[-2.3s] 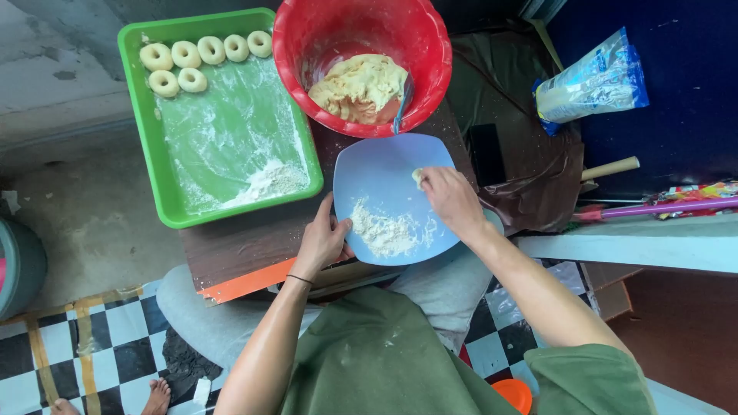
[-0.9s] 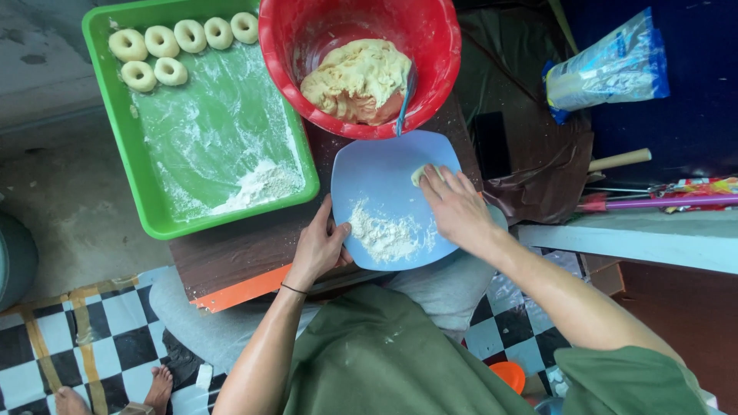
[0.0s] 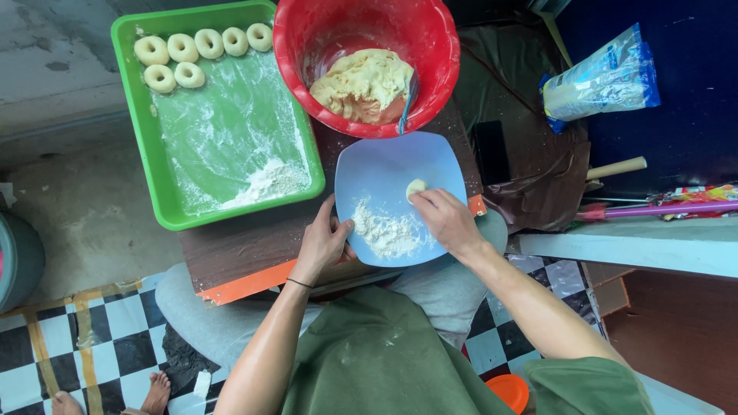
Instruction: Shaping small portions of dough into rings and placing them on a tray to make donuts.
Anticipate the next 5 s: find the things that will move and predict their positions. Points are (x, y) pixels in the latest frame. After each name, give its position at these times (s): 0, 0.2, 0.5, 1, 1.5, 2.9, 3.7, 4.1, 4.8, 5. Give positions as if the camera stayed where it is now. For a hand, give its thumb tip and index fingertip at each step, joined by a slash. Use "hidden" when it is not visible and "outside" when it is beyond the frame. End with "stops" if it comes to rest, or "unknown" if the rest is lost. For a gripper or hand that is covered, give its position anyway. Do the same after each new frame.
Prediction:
small piece of dough: (416, 189) (417, 182) (417, 186) (421, 174) (416, 165) (413, 169) (413, 169) (408, 170) (418, 178) (413, 175)
right hand: (417, 201)/(413, 202) (421, 188)/(422, 186) (418, 192)/(418, 176) (433, 209)/(417, 181) (430, 203)/(411, 174) (431, 173)/(438, 145) (420, 222)/(404, 215) (425, 188)/(409, 167) (421, 171)/(420, 161) (409, 184)/(409, 171)

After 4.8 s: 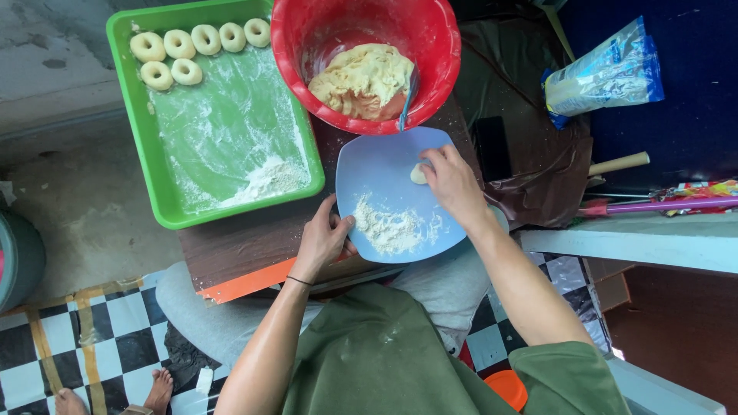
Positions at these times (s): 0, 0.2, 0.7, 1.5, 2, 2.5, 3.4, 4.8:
small piece of dough: (420, 174) (414, 171) (417, 167) (417, 172) (415, 176) (414, 178) (419, 175) (418, 154)
right hand: (423, 167)/(421, 157) (410, 181)/(411, 167) (436, 163)/(427, 144) (445, 193)/(424, 178) (418, 177)/(418, 166) (438, 214)/(415, 180) (424, 171)/(421, 162) (424, 179)/(418, 158)

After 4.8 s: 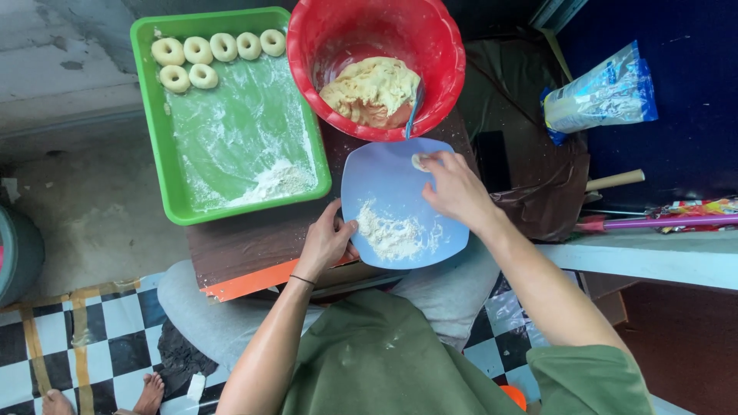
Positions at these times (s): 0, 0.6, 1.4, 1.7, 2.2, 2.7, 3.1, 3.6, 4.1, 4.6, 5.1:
small piece of dough: (421, 163) (425, 180) (419, 189) (417, 182) (392, 228) (402, 217) (399, 227) (405, 202) (401, 206) (406, 220) (406, 209)
left hand: (352, 224)/(343, 204) (354, 224)/(343, 207) (355, 222)/(345, 204) (351, 223)/(341, 208) (397, 232)/(383, 194) (401, 227)/(394, 206) (390, 229)/(389, 222) (396, 223)/(392, 196) (392, 216)/(390, 190) (400, 230)/(395, 204) (396, 222)/(387, 197)
right hand: (427, 187)/(421, 166) (426, 183)/(429, 161) (436, 225)/(417, 197) (433, 194)/(417, 185) (408, 221)/(392, 215) (409, 226)/(409, 209) (418, 228)/(416, 214) (413, 231)/(421, 197) (420, 226)/(425, 194) (419, 232)/(424, 212) (423, 220)/(430, 207)

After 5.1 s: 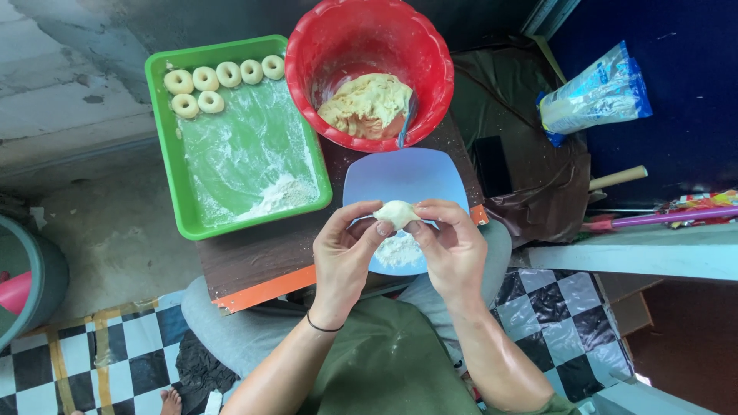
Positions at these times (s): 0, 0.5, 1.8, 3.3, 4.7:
small piece of dough: (397, 213) (409, 209) (409, 216) (387, 230) (385, 246)
left hand: (388, 226)/(379, 203) (401, 223)/(393, 205) (400, 234)/(386, 212) (394, 239)/(394, 207) (390, 251)/(395, 222)
right hand: (414, 223)/(419, 210) (421, 216)/(430, 212) (421, 227)/(430, 212) (418, 239)/(424, 203) (401, 249)/(400, 234)

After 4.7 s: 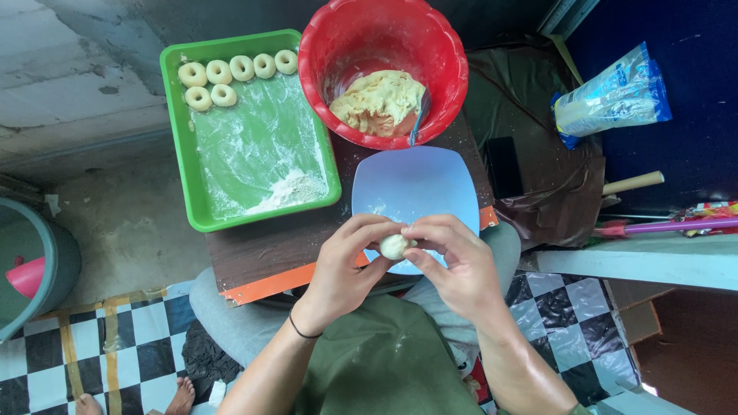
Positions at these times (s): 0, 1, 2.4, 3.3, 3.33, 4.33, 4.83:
small piece of dough: (394, 246) (403, 234) (337, 214) (370, 217) (374, 218) hidden hidden
left hand: (399, 251)/(405, 222) (411, 269)/(399, 207) (336, 211)/(343, 200) (352, 197)/(379, 188) (355, 198)/(381, 188) (409, 212)/(430, 197) (410, 255)/(447, 220)
right hand: (410, 249)/(410, 234) (418, 238)/(420, 232) (423, 224)/(425, 238) (391, 244)/(389, 210) (384, 247)/(382, 213) (387, 234)/(409, 184) (368, 262)/(380, 191)

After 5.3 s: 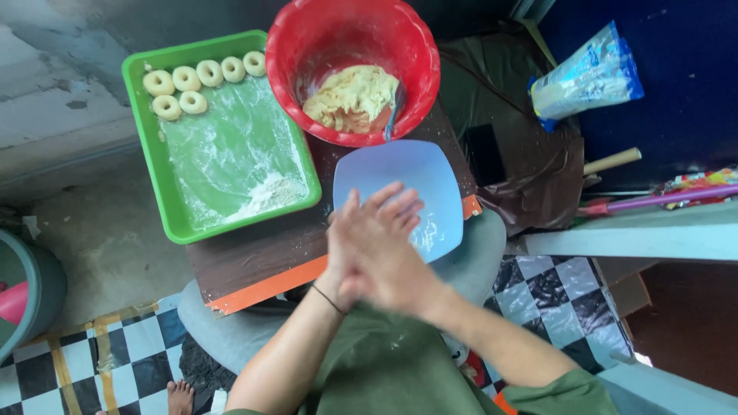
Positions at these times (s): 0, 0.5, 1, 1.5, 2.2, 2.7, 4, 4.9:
small piece of dough: hidden (363, 224) (378, 224) (401, 221) (399, 236) (399, 236) hidden hidden
left hand: (383, 216)/(405, 202) (346, 201)/(377, 200) (380, 217)/(391, 197) (381, 232)/(393, 200) (387, 231)/(408, 209) (396, 231)/(407, 217) (352, 221)/(402, 178) (363, 260)/(374, 208)
right hand: (337, 285)/(334, 222) (406, 320)/(400, 315) (408, 282)/(398, 271) (398, 232)/(411, 203) (403, 252)/(401, 217) (401, 247)/(398, 216) (343, 310)/(342, 237) (343, 340)/(321, 245)

